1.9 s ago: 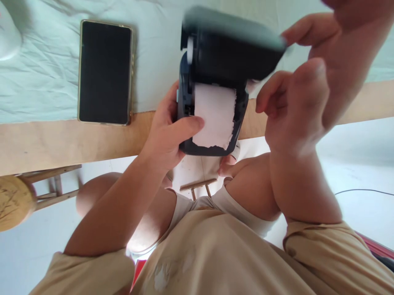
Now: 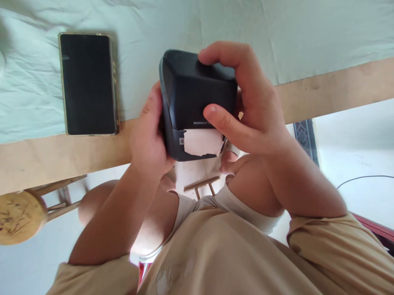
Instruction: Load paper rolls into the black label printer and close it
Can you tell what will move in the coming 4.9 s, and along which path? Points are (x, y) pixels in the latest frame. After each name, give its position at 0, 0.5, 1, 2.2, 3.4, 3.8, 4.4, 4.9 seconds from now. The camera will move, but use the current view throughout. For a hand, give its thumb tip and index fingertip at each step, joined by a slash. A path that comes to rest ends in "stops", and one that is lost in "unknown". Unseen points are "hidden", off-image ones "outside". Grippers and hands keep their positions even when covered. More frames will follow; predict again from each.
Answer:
black label printer: (197, 105) (185, 102) (204, 93) (196, 91) (179, 89) (196, 89) (203, 90) (198, 94)
paper roll with wide core: (202, 142) (189, 139) (206, 110) (299, 46) hidden hidden hidden (270, 48)
paper roll with narrow core: (238, 74) (238, 74) (238, 74) (238, 74) (240, 61) (214, 88) (203, 105) (201, 107)
left hand: (151, 85)/(177, 83) (148, 89)/(166, 94) (180, 92)/(192, 83) (146, 88)/(170, 87) (134, 88)/(170, 90) (168, 89)/(185, 89) (177, 93)/(186, 86) (196, 119)/(183, 97)
right hand: (208, 111)/(198, 61) (201, 127)/(191, 56) (249, 81)/(218, 83) (264, 69)/(276, 48) (236, 85)/(253, 12) (227, 102)/(217, 86) (220, 116)/(218, 121) (227, 119)/(230, 124)

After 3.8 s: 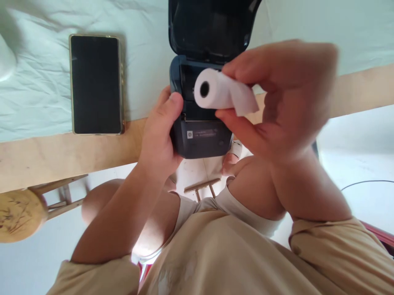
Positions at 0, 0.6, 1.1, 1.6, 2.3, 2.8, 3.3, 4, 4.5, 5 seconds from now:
black label printer: (203, 90) (210, 91) (206, 95) (208, 108) (208, 110) (204, 107) (213, 97) (219, 95) (203, 90) (199, 90)
paper roll with narrow core: (222, 90) (210, 106) (208, 108) (212, 140) (213, 142) (206, 142) (216, 114) (221, 122) (313, 49) (242, 83)
left hand: (176, 90)/(193, 90) (186, 94)/(193, 87) (203, 120)/(190, 98) (201, 122)/(192, 86) (170, 87)/(188, 82) unknown
right hand: (234, 104)/(225, 88) (227, 117)/(225, 122) (236, 120)/(238, 125) (213, 115)/(211, 61) (217, 121)/(206, 74) (212, 131)/(208, 71) (281, 58)/(298, 66) (226, 128)/(218, 99) (282, 66)/(299, 42) (230, 107)/(228, 72)

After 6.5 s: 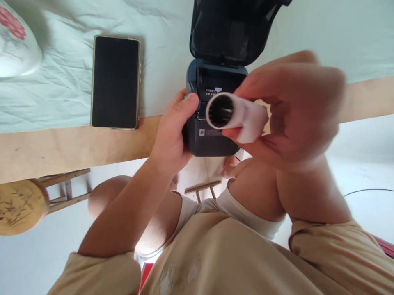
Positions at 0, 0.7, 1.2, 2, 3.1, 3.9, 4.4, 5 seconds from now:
black label printer: (215, 88) (226, 90) (228, 91) (223, 91) (226, 90) (225, 98) (224, 108) (227, 111)
paper roll with wide core: (235, 115) (236, 104) (248, 98) (231, 106) (226, 112) (226, 115) (231, 144) (227, 149)
left hand: (197, 90)/(204, 100) (211, 94)/(214, 95) (213, 97)/(217, 93) (224, 118)/(207, 80) (223, 124)/(208, 78) (224, 127)/(205, 78) (223, 119)/(215, 95) (221, 113)/(216, 95)
right hand: (230, 125)/(233, 111) (241, 110)/(244, 117) (246, 113)/(245, 104) (224, 138)/(224, 131) (255, 106)/outside (261, 106)/(284, 43) (233, 123)/(228, 100) (232, 131)/(234, 78)

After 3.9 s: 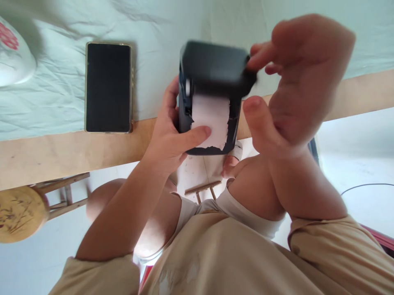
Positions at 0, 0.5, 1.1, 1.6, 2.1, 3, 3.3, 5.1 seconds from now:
black label printer: (211, 100) (211, 110) (214, 113) stops
paper roll with wide core: (211, 116) (210, 145) (210, 149) (211, 148) (211, 147) (213, 146) (213, 146) (213, 143)
left hand: (213, 128)/(193, 81) (210, 121)/(202, 97) (207, 115)/(205, 97) (206, 116)/(204, 98) (208, 116)/(204, 104) (209, 116)/(206, 102) (209, 115)/(206, 97) (178, 89)/(198, 93)
right hand: (246, 106)/(258, 46) (220, 124)/(213, 102) (219, 132)/(217, 81) (218, 127)/(218, 83) (218, 130)/(217, 85) (220, 130)/(220, 88) (219, 131)/(219, 88) (227, 117)/(217, 82)

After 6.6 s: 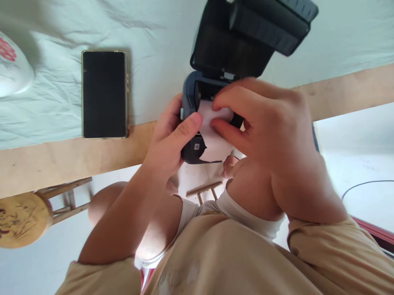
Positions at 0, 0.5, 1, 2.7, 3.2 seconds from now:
black label printer: (215, 98) (210, 97) (212, 110) (204, 103) (212, 98)
paper roll with wide core: (213, 123) (326, 75) (305, 60) (270, 69) (270, 69)
paper roll with narrow core: hidden hidden hidden (212, 151) (233, 88)
left hand: (199, 107)/(207, 100) (191, 100)/(202, 96) (185, 101)/(188, 112) (180, 91)/(190, 101) (197, 101)/(204, 93)
right hand: (220, 115)/(217, 111) (349, 89)/(285, 40) (267, 80)/(281, 60) (204, 168)/(198, 139) (233, 103)/(227, 65)

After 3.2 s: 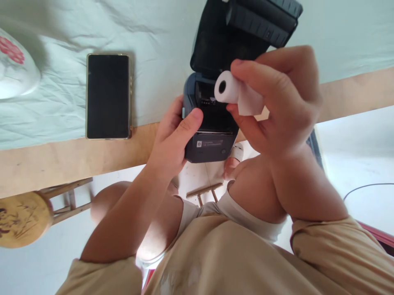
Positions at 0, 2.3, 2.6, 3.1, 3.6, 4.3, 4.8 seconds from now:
black label printer: (214, 100) (208, 114) (208, 117) (207, 116) (207, 115) (215, 99) (219, 98)
paper roll with narrow core: (235, 91) (211, 143) (212, 150) (211, 145) (204, 148) (214, 121) (217, 127)
left hand: (199, 103)/(206, 95) (206, 130)/(193, 96) (203, 116)/(197, 100) (173, 95)/(193, 101) (171, 99)/(187, 103) (189, 98)/(201, 101) (202, 104)/(211, 103)

